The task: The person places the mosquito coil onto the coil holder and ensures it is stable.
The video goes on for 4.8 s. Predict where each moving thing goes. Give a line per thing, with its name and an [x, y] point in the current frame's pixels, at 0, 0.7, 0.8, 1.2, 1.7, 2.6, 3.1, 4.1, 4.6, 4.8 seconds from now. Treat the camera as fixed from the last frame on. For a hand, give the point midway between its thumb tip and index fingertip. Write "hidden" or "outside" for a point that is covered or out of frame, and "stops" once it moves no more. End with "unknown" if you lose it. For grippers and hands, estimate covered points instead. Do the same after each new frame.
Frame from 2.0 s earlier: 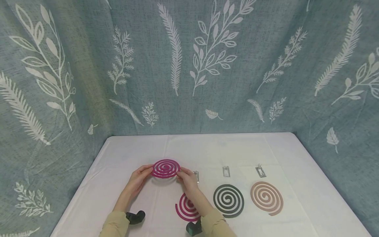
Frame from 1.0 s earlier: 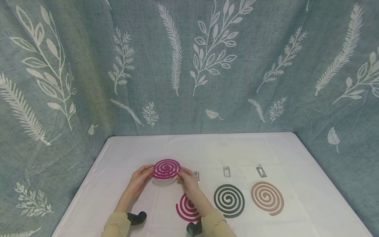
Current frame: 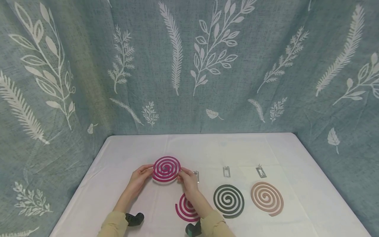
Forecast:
left hand: [147, 165] [148, 166] [148, 166] [147, 167] [144, 167] [137, 161] [142, 158] [166, 174] [175, 189] [175, 193]
right hand: [173, 168] [173, 168] [173, 168] [173, 168] [174, 169] [173, 172] [185, 174] [203, 185] [201, 192] [199, 194]

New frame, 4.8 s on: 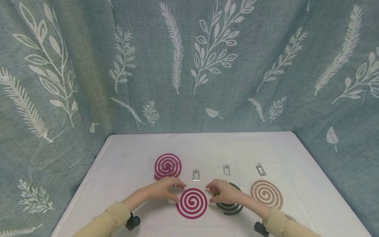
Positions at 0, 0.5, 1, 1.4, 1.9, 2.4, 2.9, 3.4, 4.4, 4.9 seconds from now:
magenta mosquito coil: [192, 203] [192, 203] [193, 203] [193, 203] [193, 203] [193, 203] [192, 201] [192, 197] [194, 174] [195, 165]
left hand: [176, 191] [175, 196] [176, 198] [177, 198] [177, 197] [177, 197] [175, 195] [174, 192] [175, 169] [176, 161]
right hand: [200, 192] [197, 195] [197, 197] [196, 196] [196, 196] [196, 196] [195, 194] [195, 191] [199, 168] [200, 159]

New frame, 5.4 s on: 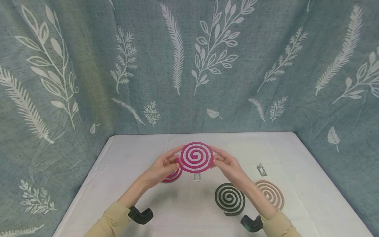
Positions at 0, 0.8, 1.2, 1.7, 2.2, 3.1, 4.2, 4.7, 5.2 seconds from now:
magenta mosquito coil: [196, 157] [199, 151] [200, 154] [199, 158] [199, 162] [199, 169] stops
left hand: [176, 155] [178, 151] [180, 153] [179, 157] [180, 161] [180, 169] stops
right hand: [202, 152] [204, 149] [205, 152] [204, 156] [203, 161] [202, 166] stops

